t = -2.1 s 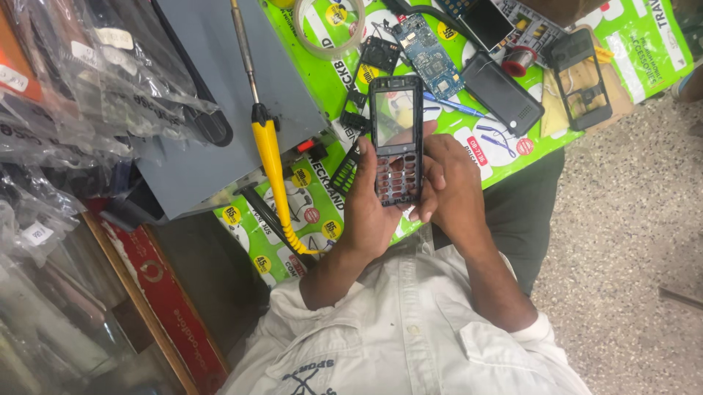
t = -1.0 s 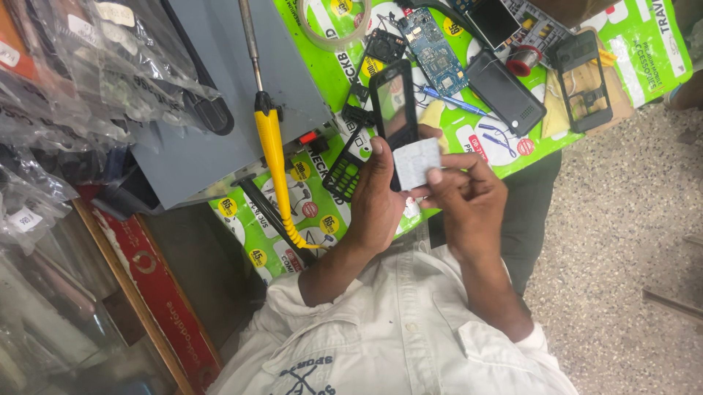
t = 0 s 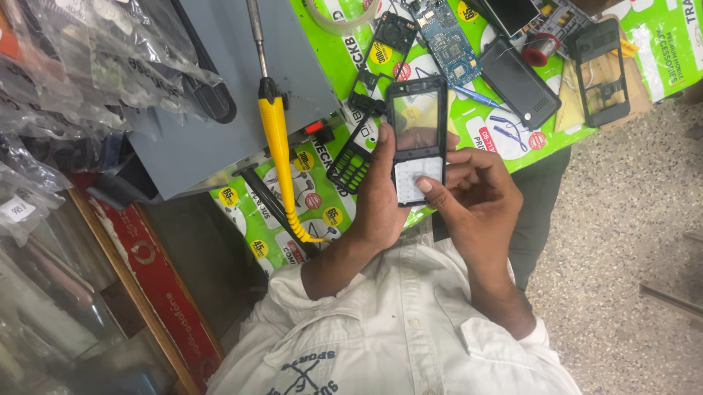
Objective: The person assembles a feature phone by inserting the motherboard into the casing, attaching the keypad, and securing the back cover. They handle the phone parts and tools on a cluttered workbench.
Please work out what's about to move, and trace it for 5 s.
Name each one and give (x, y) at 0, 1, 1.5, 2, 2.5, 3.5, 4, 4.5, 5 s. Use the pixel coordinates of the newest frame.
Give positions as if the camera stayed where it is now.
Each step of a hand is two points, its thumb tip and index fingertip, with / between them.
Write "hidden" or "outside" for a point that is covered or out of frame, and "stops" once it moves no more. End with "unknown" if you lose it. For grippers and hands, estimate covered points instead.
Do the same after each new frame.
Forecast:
black phone front casing: (418, 140) (399, 137) (404, 137) (399, 131) (386, 131) (410, 135) (419, 137) (426, 147) (424, 147)
white rubber keypad: (418, 180) (409, 172) (411, 172) (410, 164) (396, 166) (412, 169) (418, 173) hidden hidden
bare blue circuit board: (446, 41) (446, 41) (444, 47) (537, 77) (479, 78) (456, 134) stops
phone motherboard with screen: (503, 9) (503, 9) (503, 9) (503, 9) (503, 9) (518, 3) (539, 97) (433, 150) (420, 148)
left hand: (377, 130)/(442, 140) (402, 147)/(415, 110) (416, 161)/(410, 102) (416, 152)/(404, 103) (410, 149)/(399, 112) (411, 144)/(423, 122) (401, 135)/(433, 120) (393, 133)/(438, 126) (415, 147)/(438, 135)
right hand: (425, 183)/(450, 160) (491, 90)/(510, 76) (446, 87)/(463, 72) (561, 139)/(509, 116) (478, 134)/(499, 104) (523, 43)/(557, 19) (592, 76)/(664, 30) (427, 101)/(519, 48) (429, 101)/(458, 90)

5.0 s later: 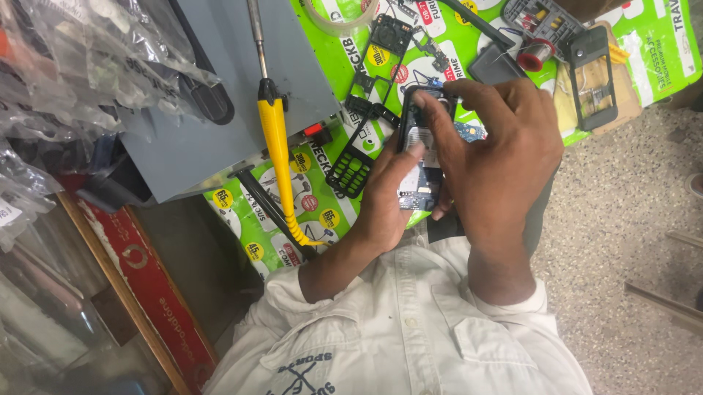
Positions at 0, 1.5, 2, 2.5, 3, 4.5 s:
black phone front casing: (423, 149) (462, 127) (460, 133) (449, 146) (423, 134) (410, 132)
phone motherboard with screen: (424, 151) (462, 126) (461, 133) (450, 148) (427, 134) (411, 131)
left hand: (413, 149)/(435, 137) (421, 146)/(430, 127) (425, 149)/(428, 129) (430, 152)/(428, 139) (403, 145)/(400, 135) (410, 141)/(413, 111)
right hand: (428, 104)/(457, 93) (510, 116)/(517, 99) (488, 123)/(498, 105) (464, 142)/(486, 114) (471, 123)/(458, 102) (556, 133)/(624, 93)

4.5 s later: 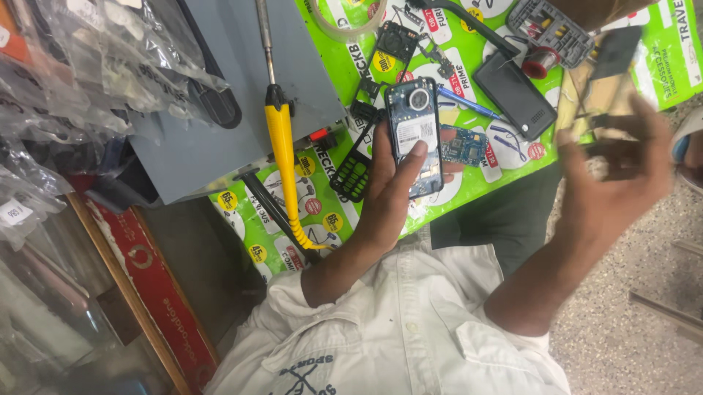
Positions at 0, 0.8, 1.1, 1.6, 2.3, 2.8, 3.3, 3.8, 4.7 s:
black phone front casing: (414, 138) (424, 135) (429, 145) (455, 168) (455, 169) (453, 173) (465, 153) (470, 156) (457, 173)
phone motherboard with screen: (415, 137) (426, 136) (431, 144) (454, 171) (456, 174) (456, 178) (462, 156) (466, 160) (458, 186)
black phone rear frame: (604, 83) (428, 132) (431, 144) (458, 168) (459, 169) (458, 173) (467, 154) (472, 156) (466, 173)
left hand: (414, 147)/(418, 117) (408, 145)/(416, 114) (417, 147)/(435, 121) (440, 159)/(462, 145) (449, 164)/(459, 149) (451, 167)/(463, 151) (425, 152)/(465, 136) (440, 163)/(466, 137) (456, 181)/(455, 151)
right hand: (560, 141)/(629, 102) (414, 180)/(456, 123) (431, 174)/(470, 118) (479, 146)/(484, 120) (486, 148)/(478, 126) (496, 149)/(481, 132) (480, 140)/(511, 100) (474, 144)/(511, 102) (476, 173)/(491, 142)

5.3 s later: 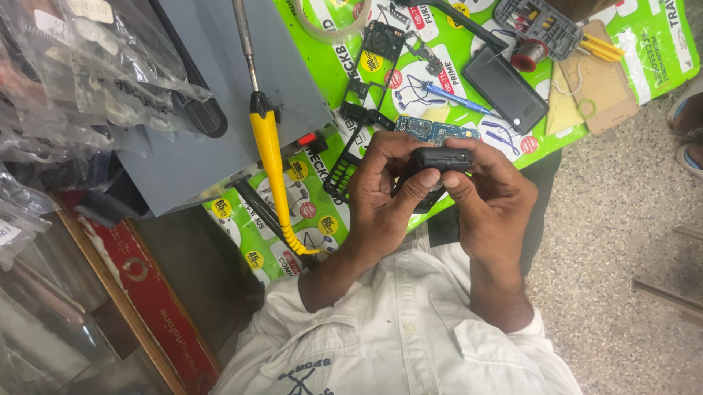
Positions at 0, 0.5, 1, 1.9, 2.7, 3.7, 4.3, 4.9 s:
black phone front casing: (434, 170) (449, 165) (446, 153) (427, 152) (428, 150) (439, 156) stops
phone motherboard with screen: (451, 174) (450, 166) (442, 161) (429, 152) (429, 150) (441, 157) stops
black phone rear frame: (437, 173) (452, 165) (456, 152) (509, 151) (476, 141) hidden hidden (477, 164)
left hand: (433, 176)/(421, 155) (424, 159)/(447, 136) (429, 160)/(444, 116) (421, 151)/(426, 115) (425, 152)/(434, 117) (439, 165)/(441, 122) (436, 163)/(438, 119) (438, 165)/(443, 123)
right hand: (444, 174)/(456, 143) (477, 135)/(491, 113) (442, 153)/(498, 108) (545, 132)/(544, 83) (471, 123)/(486, 92) (468, 137)/(478, 126) (450, 139)/(465, 136) (451, 147)/(468, 132)

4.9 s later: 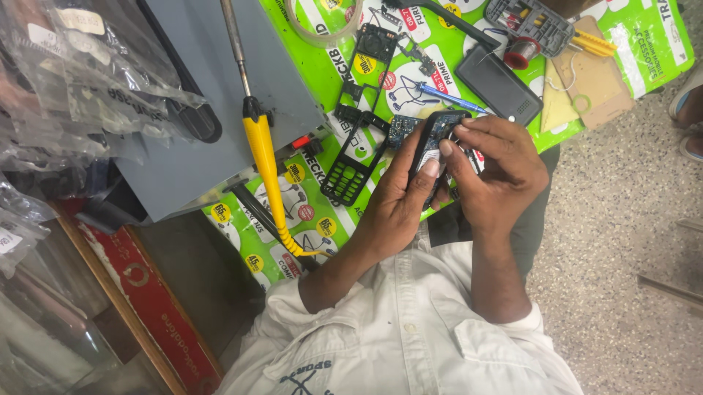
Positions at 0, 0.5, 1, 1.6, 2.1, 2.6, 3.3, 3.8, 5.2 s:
black phone front casing: (433, 157) (385, 146) (400, 159) (402, 157) (404, 156) (407, 168) (414, 185) (423, 185) (417, 159)
phone motherboard with screen: (435, 157) (387, 146) (401, 158) (403, 156) (406, 161) (408, 171) (412, 187) hidden (412, 170)
black phone rear frame: (472, 162) (454, 151) (499, 139) (431, 143) (408, 154) (407, 168) (414, 186) (424, 189) (417, 166)
left hand: (433, 164)/(437, 122) (384, 143)/(380, 116) (400, 160)/(390, 119) (368, 142)/(386, 99) (373, 147)/(389, 100) (376, 146)/(399, 112) (391, 167)/(392, 147) (420, 189)/(418, 167) (364, 164)/(374, 138)
right hand: (446, 146)/(462, 130) (443, 171)/(471, 122) (523, 120)/(496, 101) (422, 163)/(440, 123) (392, 175)/(411, 136) (397, 192)/(410, 158) (433, 194)/(442, 171) (415, 208)/(440, 167) (447, 185)/(459, 159)

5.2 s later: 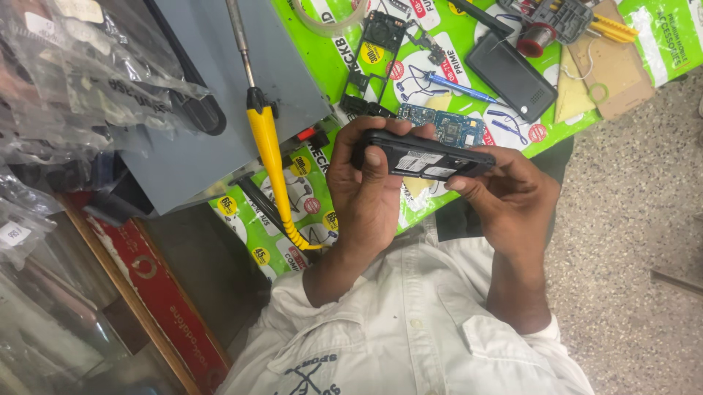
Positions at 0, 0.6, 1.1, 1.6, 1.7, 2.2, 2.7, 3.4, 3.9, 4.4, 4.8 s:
black phone front casing: (425, 151) (428, 156) (426, 147) (442, 162) (443, 163) (438, 158) (423, 158) (428, 185) (444, 224) (444, 232) (413, 177)
phone motherboard with screen: (420, 162) (428, 161) (434, 155) hidden hidden hidden hidden hidden (446, 225) (449, 230) (416, 186)
black phone rear frame: (425, 158) (430, 159) (434, 149) (450, 162) (451, 163) (460, 161) (454, 172) (453, 189) (464, 228) (473, 238) (421, 185)
left hand: (371, 156)/(381, 130) (387, 165)/(396, 124) (425, 157)/(408, 104) (444, 169)/(454, 123) (444, 169)/(456, 123) (448, 160)/(449, 130) (433, 163)/(429, 133) (438, 163)/(448, 143) (458, 186)/(477, 176) (462, 196)/(476, 189) (387, 142)/(420, 121)
right hand: (456, 178)/(468, 151) (472, 160)/(467, 145) (460, 167)/(472, 131) (442, 183)/(473, 114) (442, 182)/(469, 120) (453, 178)/(461, 140) (440, 177)/(438, 148) (452, 192)/(464, 165) (488, 220)/(484, 194) (500, 243)/(506, 214) (437, 188)/(460, 143)

